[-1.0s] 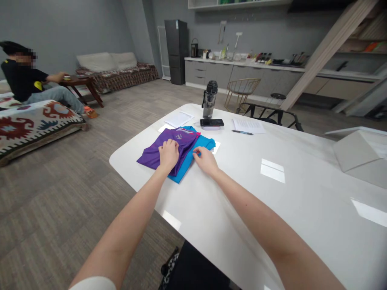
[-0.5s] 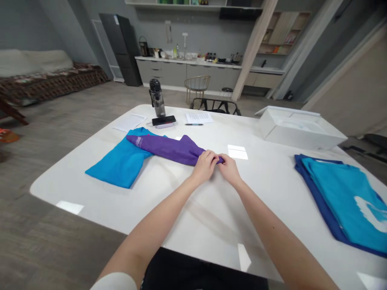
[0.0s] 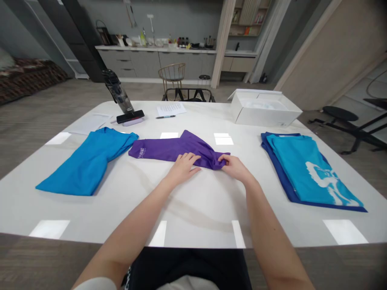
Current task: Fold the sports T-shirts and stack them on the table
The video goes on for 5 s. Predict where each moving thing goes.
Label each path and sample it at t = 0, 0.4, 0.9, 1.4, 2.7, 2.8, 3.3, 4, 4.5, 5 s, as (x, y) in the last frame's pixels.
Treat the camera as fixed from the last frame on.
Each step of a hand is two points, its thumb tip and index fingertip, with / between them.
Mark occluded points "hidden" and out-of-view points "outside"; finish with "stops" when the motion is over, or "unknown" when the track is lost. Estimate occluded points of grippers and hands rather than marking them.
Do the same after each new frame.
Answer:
purple sports T-shirt with pink striped sleeve: (181, 149) (180, 147) (206, 153) (210, 168) (195, 163) (191, 162) (187, 163) (190, 167) (191, 165) (184, 163)
left hand: (199, 168)/(200, 158) (186, 157)/(183, 149) (204, 149)/(202, 143) (223, 156)/(223, 157) (179, 151)/(180, 150) (158, 154)/(159, 155) (182, 158)/(182, 151) (163, 158)/(163, 153) (183, 151)/(183, 152) (136, 146)/(134, 141)
right hand: (220, 166)/(217, 164) (210, 161)/(211, 158) (213, 177)/(217, 177) (214, 176)/(221, 180) (215, 155)/(213, 155) (208, 161)/(206, 159) (196, 168)/(196, 164) (216, 164)/(217, 166) (205, 158)/(206, 156) (221, 158)/(221, 154)

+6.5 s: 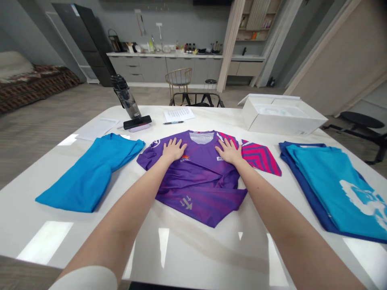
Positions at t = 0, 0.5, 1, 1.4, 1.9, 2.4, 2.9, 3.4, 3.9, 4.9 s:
purple sports T-shirt with pink striped sleeve: (200, 173) (199, 167) (201, 162) (198, 166) (200, 173) (211, 209) (208, 202) (203, 199) (205, 199) (206, 191)
left hand: (186, 144)/(181, 140) (187, 136)/(183, 131) (196, 158)/(197, 152) (197, 188)/(196, 182) (188, 203)/(188, 200) (192, 262)/(188, 252) (177, 248)/(167, 242) (174, 232)/(172, 219) (187, 225)/(185, 200) (185, 143)/(178, 138)
right hand: (216, 146)/(219, 140) (216, 138)/(219, 132) (208, 160)/(207, 152) (218, 184)/(219, 181) (239, 209)/(237, 206) outside/(275, 285) (264, 261)/(277, 265) (219, 233)/(219, 217) (222, 214)/(220, 193) (237, 146)/(237, 143)

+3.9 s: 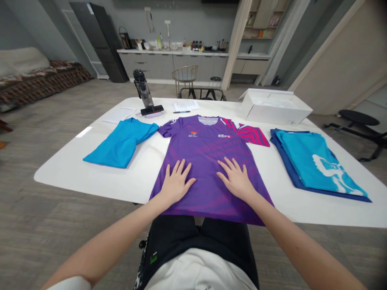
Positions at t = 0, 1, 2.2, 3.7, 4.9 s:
purple sports T-shirt with pink striped sleeve: (207, 163) (207, 165) (206, 161) (211, 159) (214, 157)
left hand: (194, 178)/(192, 164) (192, 127)/(185, 123) (182, 121)/(182, 118) (236, 130)/(234, 127) (237, 121)/(237, 122)
right hand: (219, 172)/(219, 161) (234, 130)/(235, 129) (221, 127)/(225, 124) (256, 133)/(260, 132) (256, 130)/(260, 133)

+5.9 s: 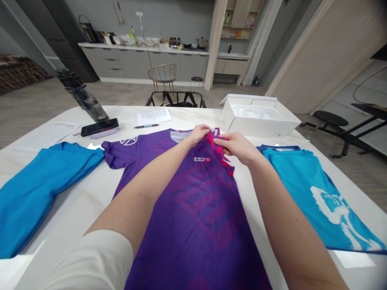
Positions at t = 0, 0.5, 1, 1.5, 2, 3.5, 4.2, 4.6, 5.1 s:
purple sports T-shirt with pink striped sleeve: (187, 193) (179, 200) (178, 196) (174, 194) (174, 193) (166, 203) (156, 225) (146, 231) (153, 221)
left hand: (211, 131)/(211, 130) (181, 142)/(179, 144) (174, 143)/(176, 137) (168, 147)/(165, 138) (164, 142)/(157, 135) (204, 218)/(210, 214) (200, 229)/(206, 226) (175, 240)/(184, 235) (178, 252)/(178, 243)
right hand: (211, 140)/(218, 148) (196, 140)/(194, 134) (200, 136)/(201, 137) (195, 136)/(196, 134) (190, 141)/(193, 136) (223, 235)/(223, 227) outside outside (186, 278)/(192, 281)

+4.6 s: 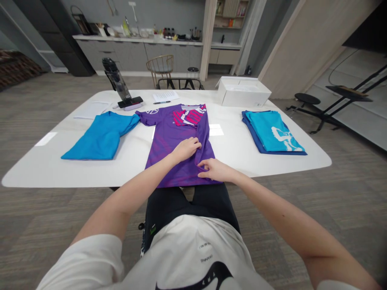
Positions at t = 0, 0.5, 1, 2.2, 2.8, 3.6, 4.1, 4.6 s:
left hand: (196, 148)/(199, 149) (198, 154)/(197, 154) (193, 130)/(193, 130) (179, 104)/(179, 106) (189, 114)/(188, 109) (147, 110)/(148, 110) (147, 106)/(146, 109) (186, 100)/(184, 105)
right hand: (198, 176)/(197, 170) (203, 165)/(206, 166) (203, 128)/(204, 130) (203, 103)/(203, 104) (194, 107)/(195, 106) (164, 109)/(164, 108) (160, 107)/(161, 109) (186, 105)/(185, 105)

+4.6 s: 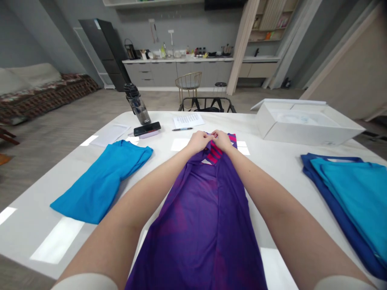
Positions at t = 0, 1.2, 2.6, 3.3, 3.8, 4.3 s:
purple sports T-shirt with pink striped sleeve: (204, 193) (213, 190) (211, 200) (213, 208) (215, 221) (218, 220)
left hand: (213, 136)/(210, 143) (207, 135)/(207, 136) (208, 165)/(207, 164) (190, 211)/(189, 204) (182, 236)/(181, 229) (200, 277)/(200, 270)
right hand: (212, 137)/(211, 137) (228, 135)/(228, 136) (219, 162)/(217, 160) (201, 201)/(196, 196) (200, 212)/(196, 208) (212, 241)/(206, 234)

